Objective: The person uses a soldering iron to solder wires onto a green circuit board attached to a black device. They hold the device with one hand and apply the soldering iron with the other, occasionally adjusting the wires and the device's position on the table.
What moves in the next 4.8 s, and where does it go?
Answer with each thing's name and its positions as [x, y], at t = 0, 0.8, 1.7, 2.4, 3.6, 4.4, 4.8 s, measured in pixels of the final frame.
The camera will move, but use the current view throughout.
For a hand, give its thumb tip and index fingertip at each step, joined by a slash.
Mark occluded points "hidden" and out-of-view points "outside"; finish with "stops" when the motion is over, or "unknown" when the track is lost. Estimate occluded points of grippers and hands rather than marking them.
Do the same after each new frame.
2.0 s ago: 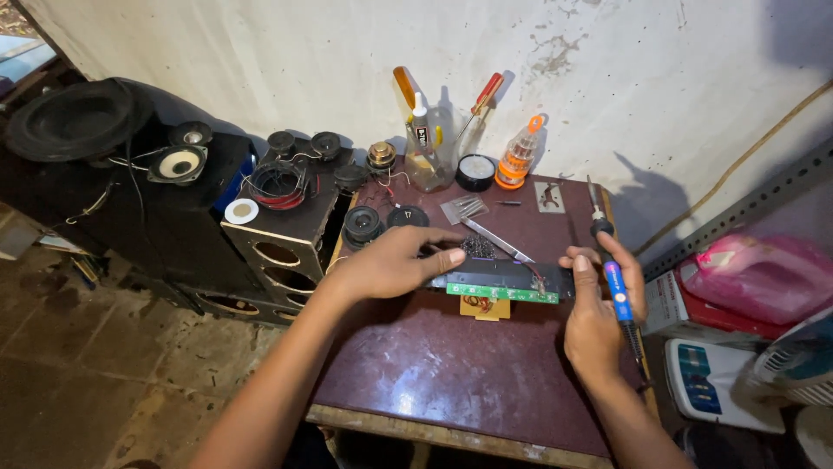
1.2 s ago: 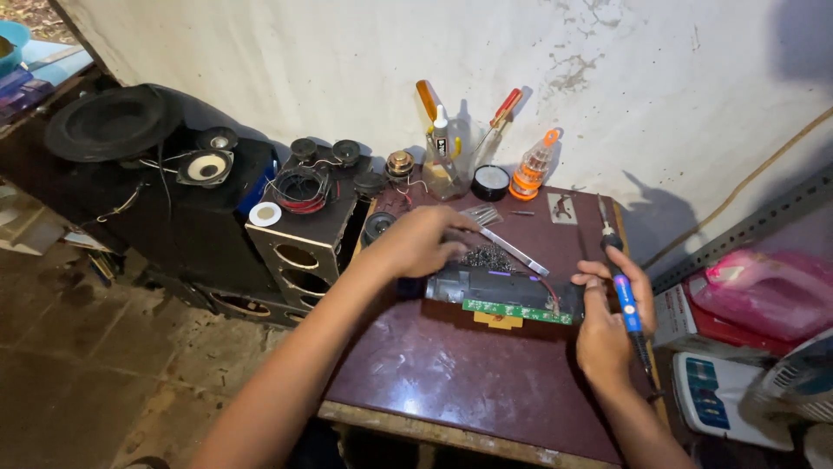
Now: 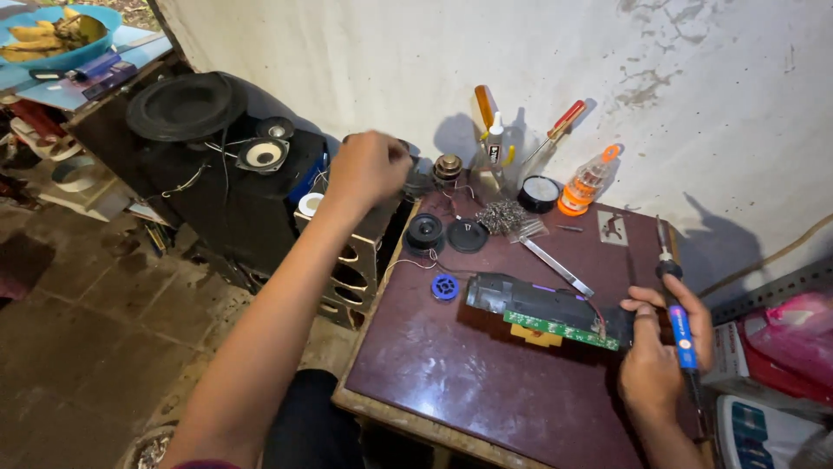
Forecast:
small brass-rimmed speaker: [446, 169] [446, 169] [450, 163] [493, 201] [452, 169] stops
left hand: [404, 160]/[407, 162] [441, 247]/[426, 209] [459, 178]/[442, 172] [496, 233]/[506, 184] [552, 257]/[558, 265] [470, 319]/[512, 256] [464, 314]/[505, 251]

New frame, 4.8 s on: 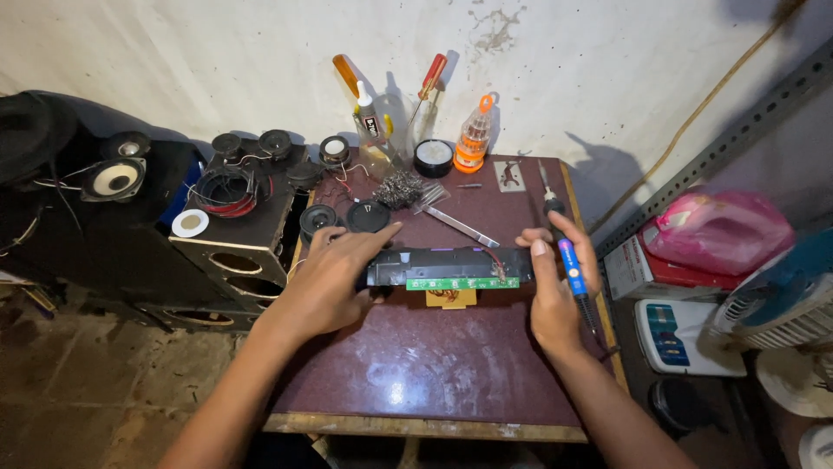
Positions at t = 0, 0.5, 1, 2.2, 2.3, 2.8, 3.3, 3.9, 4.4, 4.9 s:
blue soldering iron: [564, 245] [566, 246] [605, 247] [633, 251] [632, 290] [573, 357] [563, 357] [630, 339] [633, 334] [627, 343]
black device with green circuit board: [448, 270] [449, 269] [495, 262] stops
blue solder spool: [351, 277] [351, 277] [351, 277] [396, 333] [428, 349] [488, 372] [475, 372] [430, 295] [449, 275] [455, 278]
left hand: [370, 301]/[394, 228] [356, 296]/[380, 225] [293, 281]/[300, 269] [400, 353]/[412, 314] [430, 368]/[447, 332] [494, 386]/[509, 369] [501, 372]/[499, 374] [459, 291]/[458, 292] [476, 277]/[475, 276] [482, 276]/[485, 277]
right hand: [536, 242]/[550, 214] [537, 245]/[555, 216] [577, 242]/[603, 217] [597, 246]/[635, 220] [590, 288]/[626, 259] [531, 366]/[563, 346] [521, 369]/[551, 351] [612, 357]/[645, 320] [626, 339]/[633, 321] [628, 349]/[622, 328]

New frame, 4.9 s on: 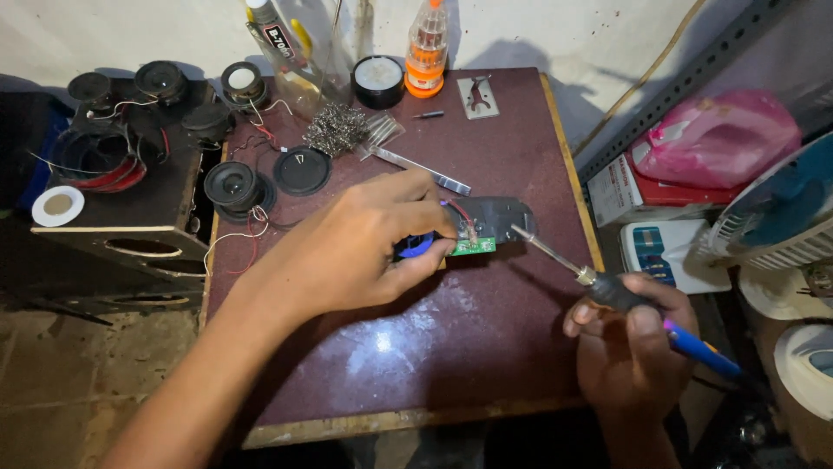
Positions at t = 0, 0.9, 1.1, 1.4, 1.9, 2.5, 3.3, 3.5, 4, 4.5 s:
blue soldering iron: [638, 305] [622, 307] [622, 307] [620, 307] [607, 307] [601, 308] [601, 309] [601, 309] [599, 317] [597, 318]
right hand: [639, 313]/[630, 285] [620, 314]/[611, 285] [621, 313]/[612, 284] [616, 315]/[610, 283] [598, 309]/[592, 292] [590, 314]/[590, 295] [588, 313]/[585, 295] [588, 314]/[589, 294] [580, 322]/[585, 303] [577, 320]/[585, 300]

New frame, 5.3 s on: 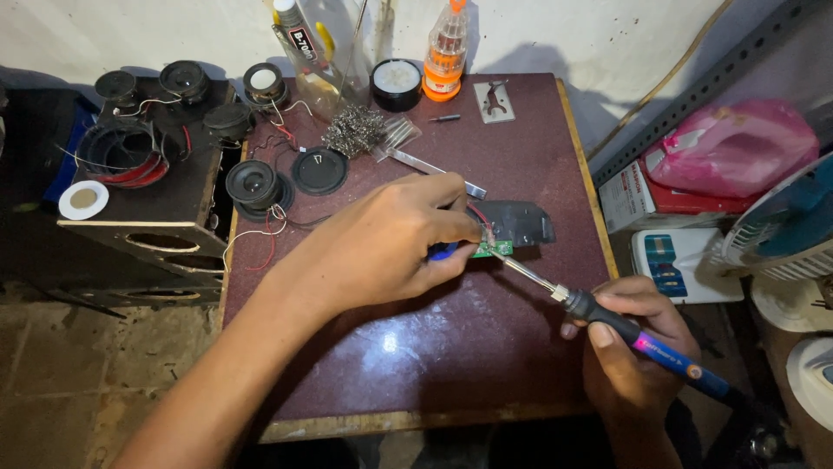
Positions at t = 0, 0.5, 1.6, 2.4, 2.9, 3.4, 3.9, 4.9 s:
right hand: [592, 322]/[601, 305] [608, 330]/[618, 307] [593, 323]/[603, 308] [593, 322]/[603, 306] [591, 320]/[601, 306] [607, 330]/[617, 308] [604, 328]/[615, 308] [604, 321]/[613, 307]

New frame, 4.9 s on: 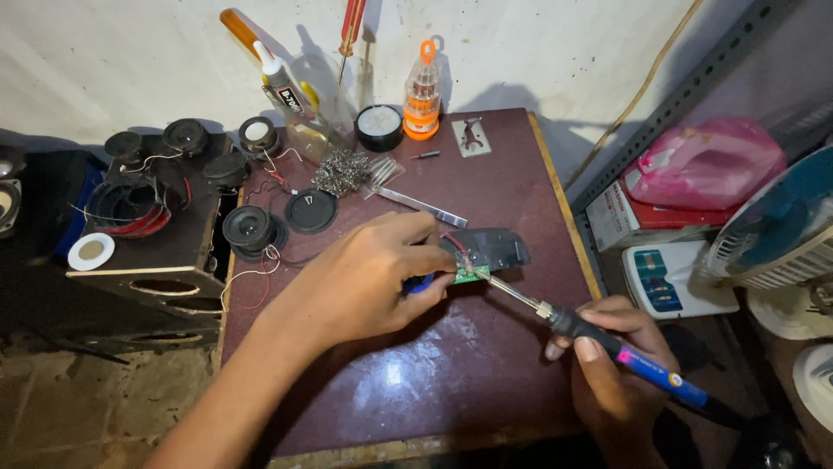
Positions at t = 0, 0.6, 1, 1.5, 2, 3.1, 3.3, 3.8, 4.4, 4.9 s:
blue soldering iron: [599, 339] [597, 339] [596, 338] [590, 339] [589, 339] [603, 341] [611, 337] [631, 323] [633, 319] [621, 289]
black device with green circuit board: [462, 251] [462, 251] [462, 251] [462, 251] [462, 251] [462, 251] [462, 251] [462, 251] [462, 251] [421, 249]
blue solder spool: [418, 284] [418, 284] [419, 285] [419, 283] [418, 284] [414, 281] [408, 273] [342, 347] [324, 344] [314, 349]
left hand: [451, 280]/[447, 275] [449, 281]/[448, 276] [450, 280]/[444, 279] [450, 279]/[444, 278] [449, 280]/[445, 278] [450, 278]/[451, 275] [446, 270]/[449, 264] [394, 344]/[400, 346] [358, 368]/[360, 360] [367, 307]/[346, 284]
right hand: [579, 339]/[586, 325] [576, 337]/[583, 324] [578, 336]/[585, 325] [571, 337]/[577, 326] [571, 334]/[575, 326] [584, 339]/[592, 325] [595, 340]/[607, 325] [623, 328]/[615, 310] [626, 323]/[616, 304] [618, 286]/[614, 256]

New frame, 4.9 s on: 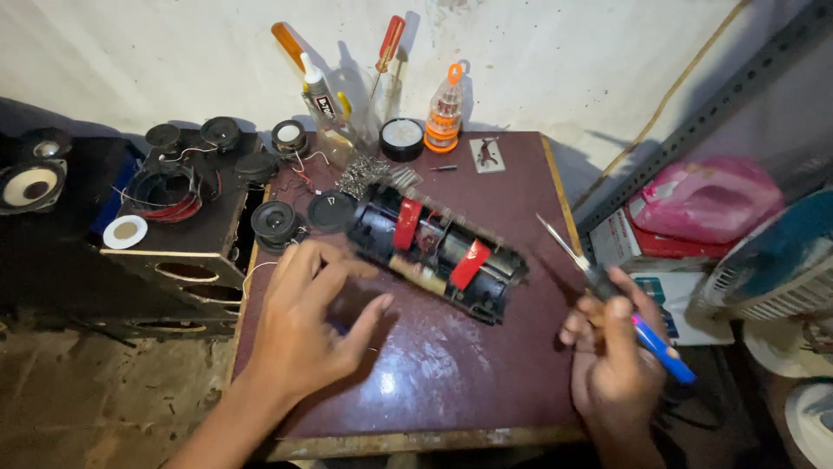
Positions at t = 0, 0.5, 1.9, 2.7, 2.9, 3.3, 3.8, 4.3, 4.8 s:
blue soldering iron: [621, 304] [615, 297] [572, 237] [588, 270] [592, 275] [597, 290] [597, 299] [596, 298] [595, 276]
black device with green circuit board: [437, 251] [451, 228] [448, 254] [446, 278] [450, 277] [471, 284] [466, 290] [463, 293] [457, 276]
left hand: [387, 298]/[370, 275] [385, 244]/[404, 195] [404, 292]/[406, 284] [402, 343]/[410, 327] [440, 374]/[408, 384] [477, 301]/[469, 260] [501, 315]/[468, 265] [457, 362]/[444, 238] [438, 321]/[441, 267]
right hand: [618, 300]/[616, 273] [605, 294]/[615, 263] [546, 228]/[557, 205] [548, 270]/[563, 234] [552, 282]/[569, 242] [547, 298]/[574, 261] [545, 303]/[579, 271] [548, 305]/[578, 269] [546, 272]/[572, 239]

